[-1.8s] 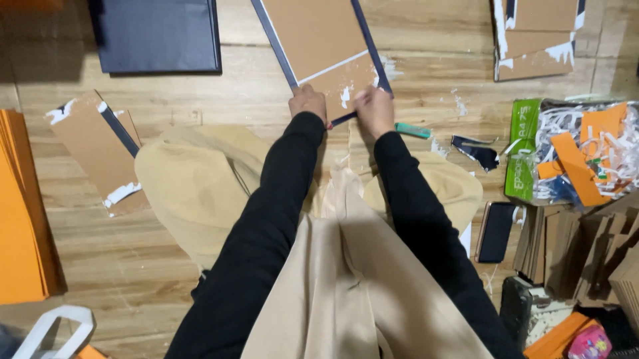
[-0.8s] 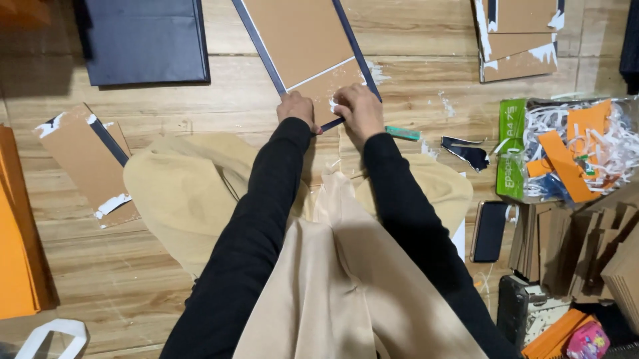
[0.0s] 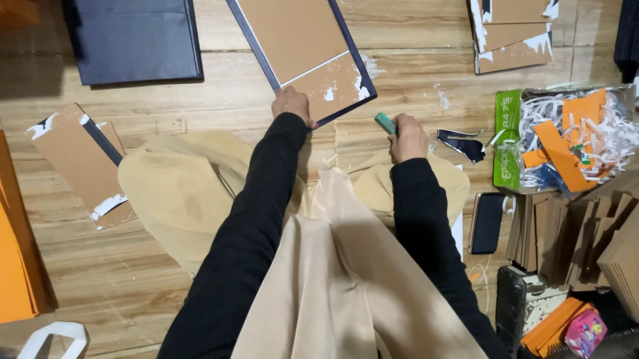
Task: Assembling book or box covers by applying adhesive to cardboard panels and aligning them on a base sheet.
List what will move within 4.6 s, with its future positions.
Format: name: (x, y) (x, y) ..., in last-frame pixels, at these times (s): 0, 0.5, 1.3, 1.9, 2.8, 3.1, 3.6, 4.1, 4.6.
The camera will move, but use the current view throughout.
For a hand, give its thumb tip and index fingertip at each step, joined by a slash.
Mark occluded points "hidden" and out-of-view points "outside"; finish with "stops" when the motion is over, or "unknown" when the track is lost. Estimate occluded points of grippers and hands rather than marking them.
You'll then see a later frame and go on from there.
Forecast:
small green lighter-like tool: (387, 125) (366, 97) (352, 101) (370, 96) (305, 133) (305, 138) (368, 113) (403, 117) (372, 97)
left hand: (314, 126)/(300, 104) (313, 125)/(301, 106) (313, 125)/(302, 107) (306, 121)/(300, 108) (302, 110)/(304, 110) (304, 104)/(303, 104) (303, 109)/(297, 100) (317, 111)/(316, 91) (346, 146)/(352, 112)
right hand: (387, 137)/(393, 123) (370, 116)/(366, 95) (349, 131)/(342, 110) (370, 115)/(371, 93) (308, 152)/(297, 135) (307, 157)/(300, 145) (373, 130)/(374, 121) (394, 127)/(406, 112) (372, 105)/(375, 94)

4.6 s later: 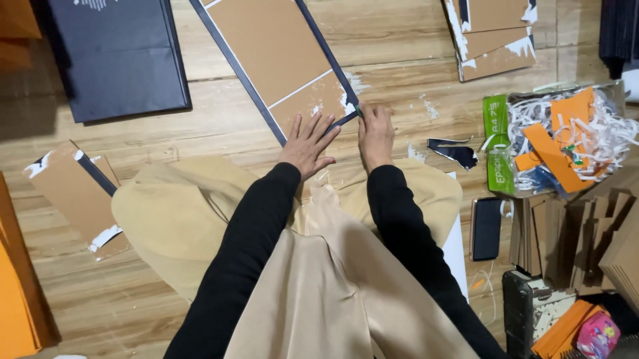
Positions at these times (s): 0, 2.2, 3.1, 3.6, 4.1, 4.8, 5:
navy cover with cardboard panels: (270, 44) (325, 11) (288, 50) (288, 53) (277, 48) (276, 52) (274, 53)
small green lighter-like tool: (359, 112) hidden (381, 123) (381, 123) (363, 123) (338, 123) (313, 139)
left hand: (337, 161)/(341, 127) (307, 59)/outside (290, 148)/(294, 144) (298, 150)/(293, 139) (299, 141)/(296, 124) (295, 136)/(295, 124) (294, 131)/(295, 123)
right hand: (360, 119)/(362, 108) (368, 65)/(368, 72) (326, 156)/(336, 122) (325, 153)/(335, 127) (346, 130)/(374, 102) (340, 136)/(340, 116) (316, 152)/(312, 131)

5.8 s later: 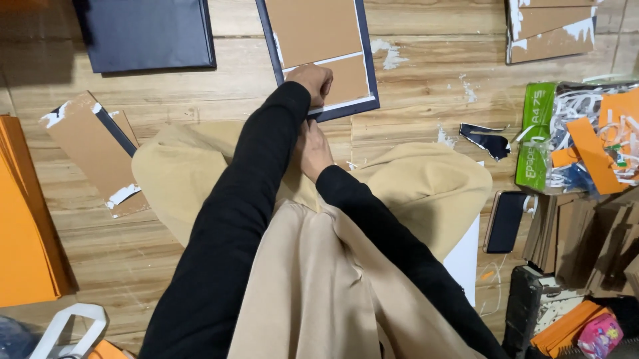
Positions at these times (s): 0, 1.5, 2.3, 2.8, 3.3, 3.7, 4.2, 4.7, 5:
navy cover with cardboard panels: (313, 15) outside outside outside outside outside outside outside outside
left hand: (313, 99)/(322, 95) (335, 129)/(321, 91) (139, 66)/(135, 81) (137, 61)/(145, 68) (171, 39)/(154, 42) (198, 4)/outside (167, 54)/(46, 38) (103, 51)/(111, 46) (122, 67)/(121, 63)
right hand: (304, 141)/(298, 126) (358, 104)/(378, 103) (298, 125)/(297, 116) (314, 129)/(310, 126) (312, 130)/(311, 117) (366, 9)/outside outside outside (273, 48)/(280, 32)

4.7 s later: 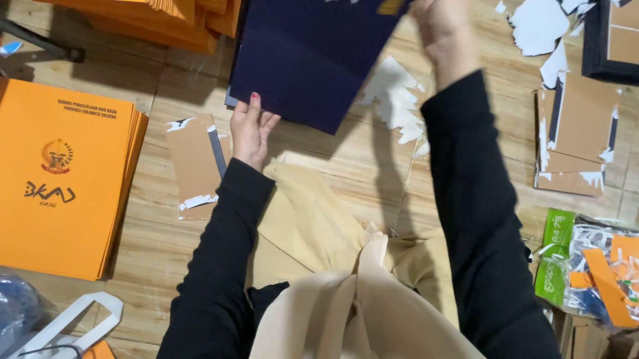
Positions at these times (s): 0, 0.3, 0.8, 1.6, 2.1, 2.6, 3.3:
navy cover with cardboard panels: (315, 45) (297, 44) (284, 26) (286, 35) (286, 35) (297, 29) (297, 29)
left hand: (256, 97)/(259, 95) (239, 107)/(236, 104) (235, 92)/(233, 90) (246, 101)/(206, 100) (302, 117)/(291, 85) (306, 122)/(293, 86) (296, 127)/(293, 105)
right hand: outside (365, 128)/(372, 118) (365, 181)/(369, 163) (367, 182)/(371, 165) (368, 181)/(372, 165) (367, 183)/(371, 165) (455, 210)/(469, 203)

